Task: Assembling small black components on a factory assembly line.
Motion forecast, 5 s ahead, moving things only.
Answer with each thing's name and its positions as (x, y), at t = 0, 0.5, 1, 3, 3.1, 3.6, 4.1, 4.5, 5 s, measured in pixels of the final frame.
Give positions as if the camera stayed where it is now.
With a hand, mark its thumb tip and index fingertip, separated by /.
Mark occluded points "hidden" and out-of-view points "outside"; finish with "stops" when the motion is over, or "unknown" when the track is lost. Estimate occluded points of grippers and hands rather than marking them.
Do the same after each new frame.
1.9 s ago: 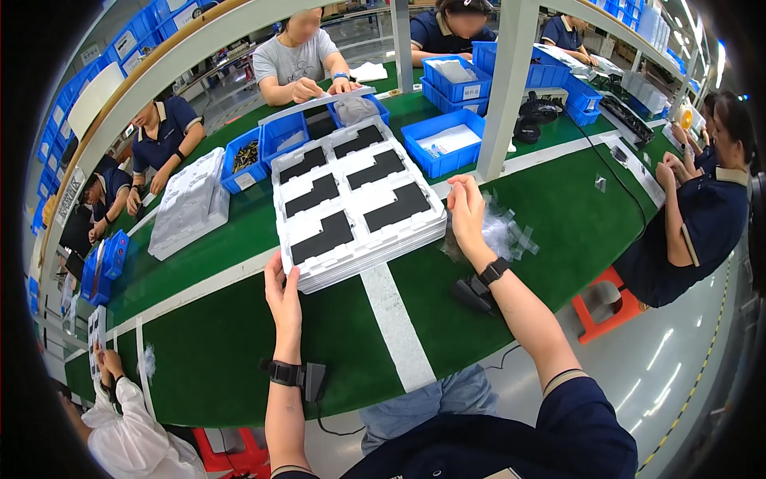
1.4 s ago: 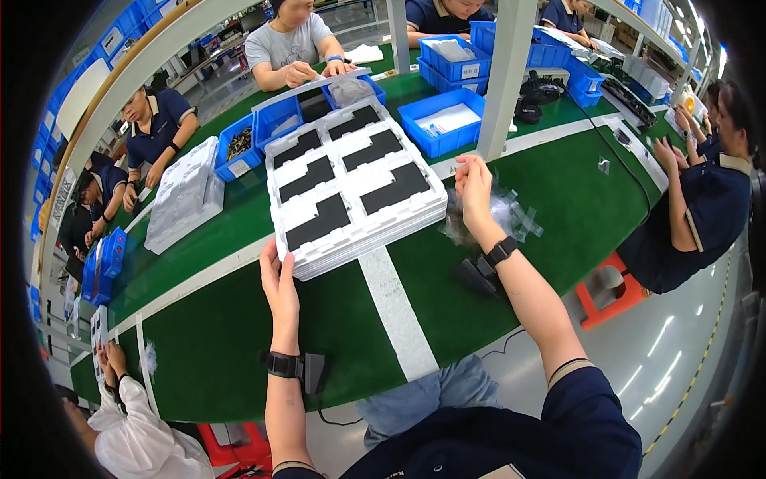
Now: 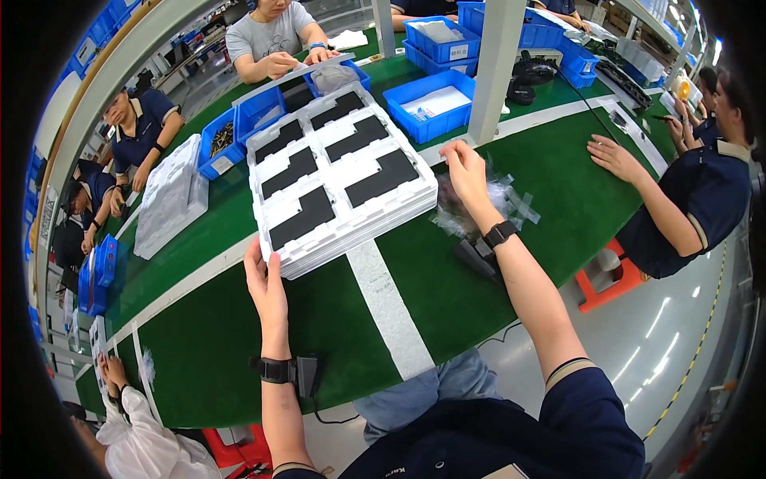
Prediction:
small strip of clear tape: (443, 157) (464, 146) (458, 153) (448, 157) (442, 164) (443, 157) (446, 152) (461, 140) (451, 159)
right hand: (448, 149)/(443, 153) (459, 147)/(460, 141) (452, 151)/(451, 146) (453, 155)/(449, 150) (445, 161)/(440, 157) (446, 154)/(439, 151) (452, 149)/(443, 150) (469, 135)/(460, 136) (444, 164)/(451, 149)

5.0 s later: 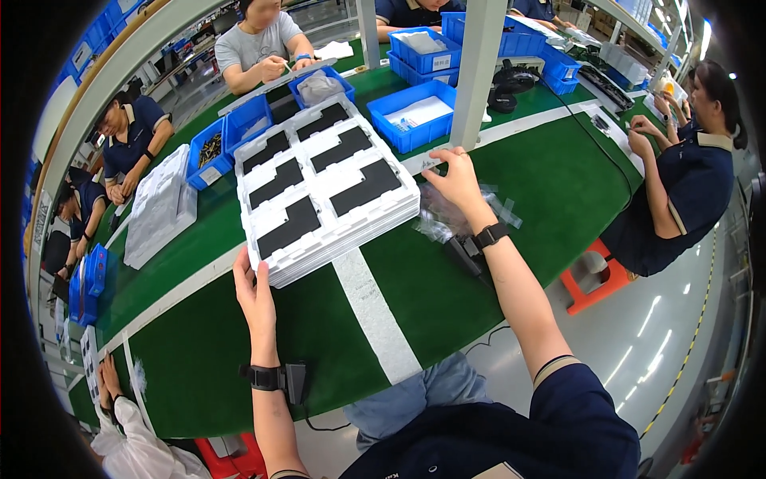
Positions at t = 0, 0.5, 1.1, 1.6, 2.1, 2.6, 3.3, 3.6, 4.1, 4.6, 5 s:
small strip of clear tape: (433, 166) (427, 155) (447, 151) (442, 153) (441, 155) (446, 154) (440, 150) (444, 150) (445, 155) (434, 150) (429, 152)
left hand: (259, 262)/(247, 246) (262, 262)/(249, 245) (262, 258)/(250, 242) (244, 254)/(232, 238) (249, 260)/(238, 245) (261, 262)/(247, 246) stops
right hand: (426, 172)/(433, 157) (430, 163)/(429, 147) (434, 153)/(440, 140) (429, 151)/(435, 145) (429, 152)/(435, 144) (438, 154)/(444, 144) (439, 156)/(444, 147) (439, 154)/(443, 146) (432, 155)/(435, 145) (427, 154)/(432, 141) (424, 157)/(427, 143)

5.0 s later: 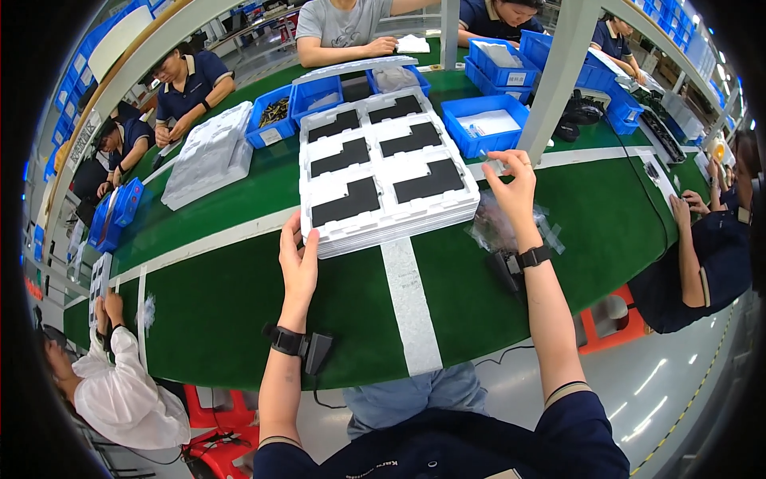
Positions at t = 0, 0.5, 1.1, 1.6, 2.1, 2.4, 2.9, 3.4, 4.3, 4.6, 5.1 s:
left hand: (314, 231)/(300, 213) (313, 231)/(299, 213) (311, 232)/(299, 213) (310, 230)/(299, 212) (309, 231)/(298, 212) (309, 231)/(298, 211) (310, 230)/(299, 211) (302, 227)/(284, 208) (121, 233)/(117, 179) (92, 279)/(86, 220) (82, 323)/(66, 274)

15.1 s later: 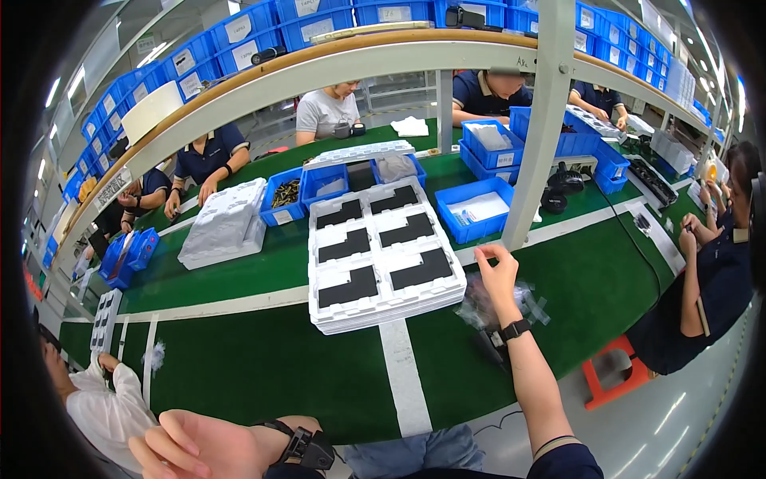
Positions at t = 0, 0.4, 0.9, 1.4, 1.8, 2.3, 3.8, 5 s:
left hand: outside outside outside outside outside/(356, 470) (399, 473)/(434, 435) (418, 456)/(460, 405) (410, 477)/(472, 426)

